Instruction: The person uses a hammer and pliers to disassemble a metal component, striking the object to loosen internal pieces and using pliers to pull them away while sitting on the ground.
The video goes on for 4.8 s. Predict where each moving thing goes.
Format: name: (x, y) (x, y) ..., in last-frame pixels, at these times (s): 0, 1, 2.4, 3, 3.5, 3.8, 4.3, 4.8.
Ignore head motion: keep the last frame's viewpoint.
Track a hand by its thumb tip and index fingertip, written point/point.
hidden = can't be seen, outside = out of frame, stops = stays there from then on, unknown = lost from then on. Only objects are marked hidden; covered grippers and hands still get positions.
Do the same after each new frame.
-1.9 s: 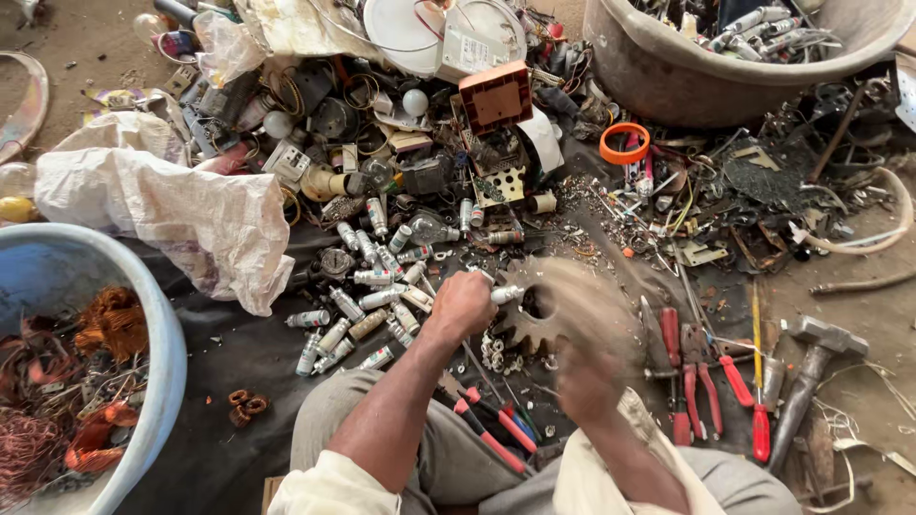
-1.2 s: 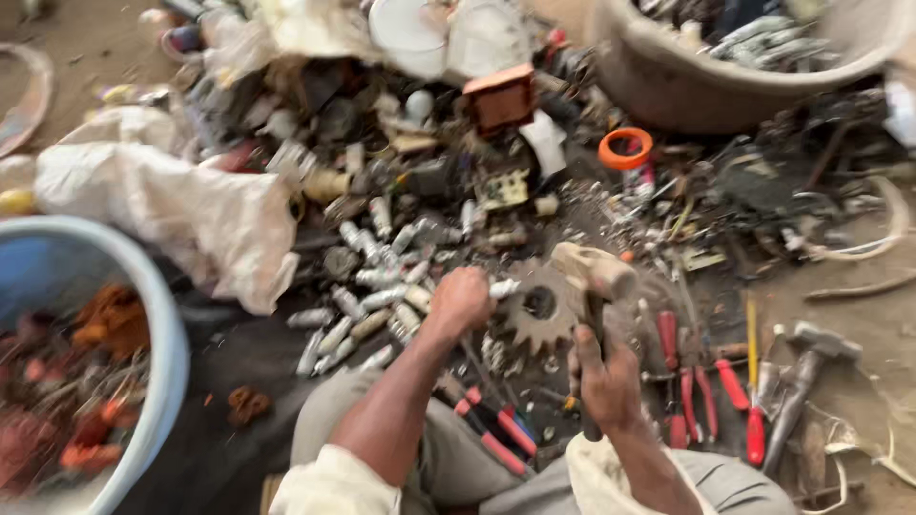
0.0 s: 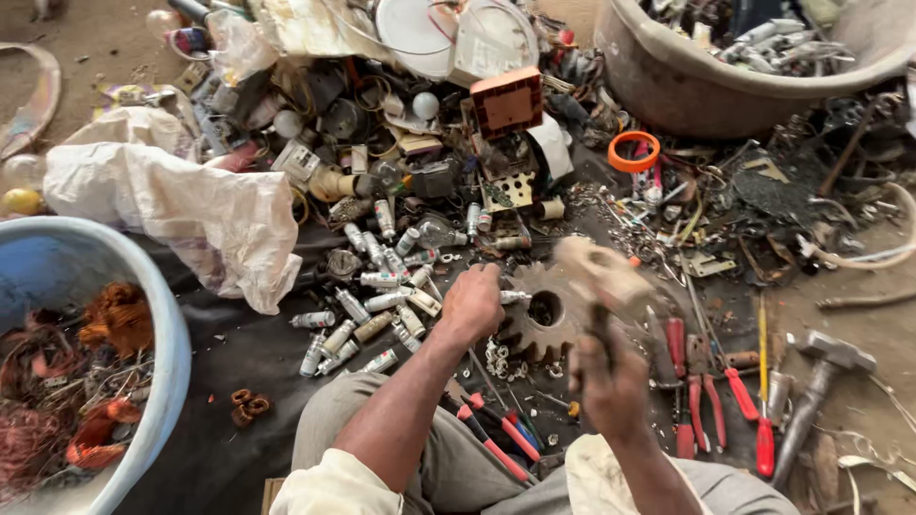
short hammer with rusty head: (601, 318) (626, 320) (569, 322) (575, 332) (551, 344) (552, 353) stops
white ceramic cartridge fuse: (510, 296) (508, 296) (506, 296) (511, 296) (530, 308) (536, 318) (536, 315) (544, 314)
left hand: (484, 302)/(491, 280) (484, 293)/(490, 284) (487, 301)/(491, 297) (493, 288)/(496, 283) (524, 290)/(523, 301) (531, 280)/(527, 303) (524, 284)/(518, 303) (530, 283)/(520, 263)
right hand: (585, 341)/(572, 344) (615, 356)/(603, 346) (565, 322)/(565, 351) (569, 332)/(563, 357) (546, 348)/(570, 318) (544, 333)/(536, 315) (553, 323)/(544, 312) (549, 323)/(553, 304)

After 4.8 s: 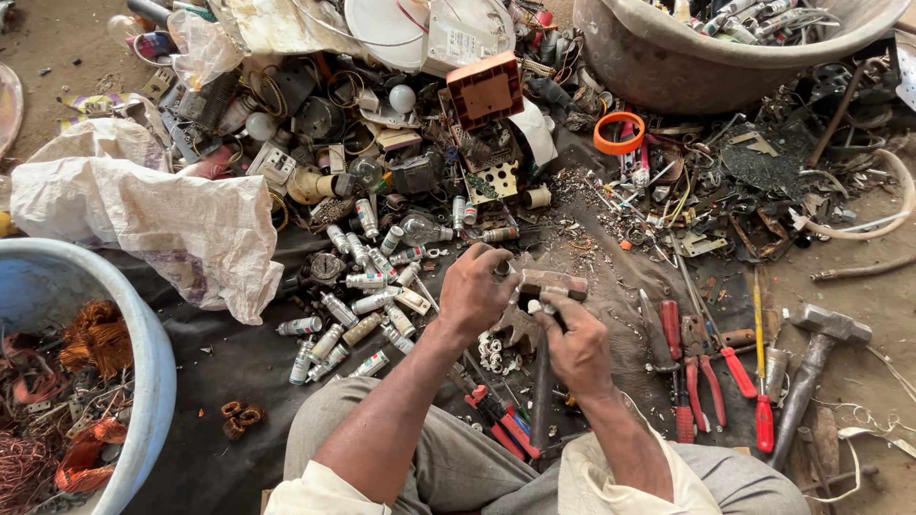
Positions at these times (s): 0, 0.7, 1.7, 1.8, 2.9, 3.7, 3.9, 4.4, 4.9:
short hammer with rusty head: (544, 343) (544, 343) (544, 343) (544, 343) (558, 341) (555, 325) (791, 336) (646, 328) (585, 313)
beige ceramic cartridge fuse: (499, 233) (499, 233) (499, 233) (499, 233) (490, 263) (496, 295) stops
left hand: (519, 275)/(508, 255) (539, 299)/(540, 293) (524, 271)/(528, 247) (460, 224)/(468, 229) (486, 269)/(478, 253) (482, 301)/(487, 292) stops
right hand: (541, 315)/(543, 296) (552, 308)/(553, 291) (541, 312)/(529, 307) (550, 311)/(540, 306) (528, 359)/(532, 361) (550, 348)/(551, 365) (622, 374)/(597, 364) (616, 358)/(612, 345) (576, 343)/(570, 355)

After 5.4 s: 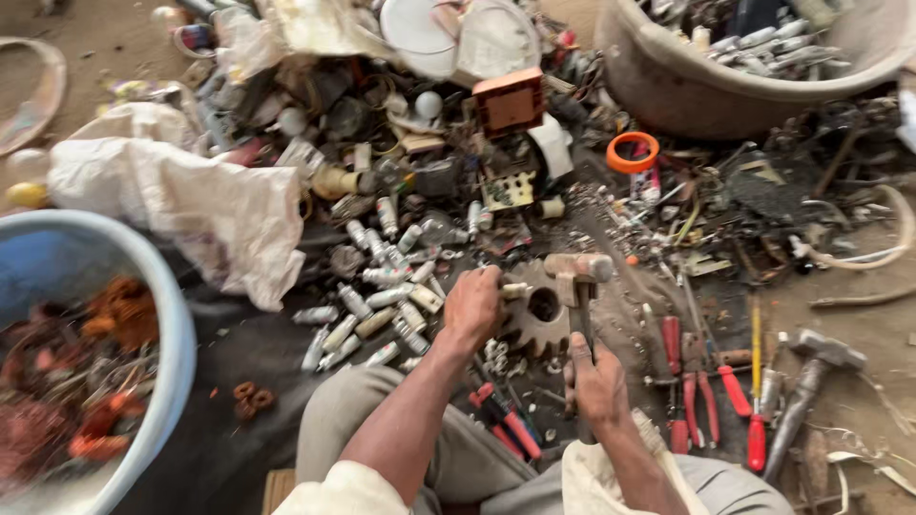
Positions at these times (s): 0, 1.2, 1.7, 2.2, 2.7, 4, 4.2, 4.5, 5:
short hammer with rusty head: (580, 318) (581, 318) (585, 333) (558, 360) stops
beige ceramic cartridge fuse: (511, 290) (510, 297) (506, 300) (527, 300) (530, 325) (506, 285) (513, 292) (511, 307) (511, 307)
left hand: (491, 304)/(493, 291) (489, 301)/(493, 304) (485, 307)/(491, 309) (508, 290)/(515, 290) (524, 282)/(523, 311) (523, 279)/(508, 280) (513, 265)/(513, 279) (510, 277)/(509, 250) (496, 275)/(491, 262)
right hand: (577, 341)/(570, 366) (574, 349)/(562, 366) (576, 359)/(573, 373) (548, 366)/(544, 395) (533, 339)/(528, 329) (534, 337)/(537, 317) (521, 341)/(535, 333) (540, 334)/(540, 323) (551, 347)/(542, 328)

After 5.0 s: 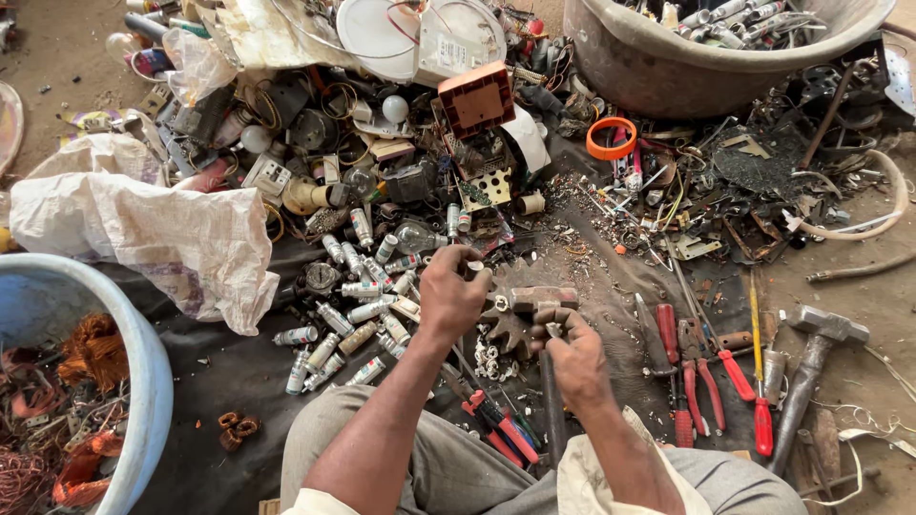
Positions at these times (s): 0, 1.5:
left hand: (482, 270)/(476, 256) (527, 312)/(533, 315)
right hand: (546, 339)/(536, 319) (549, 318)/(541, 307)

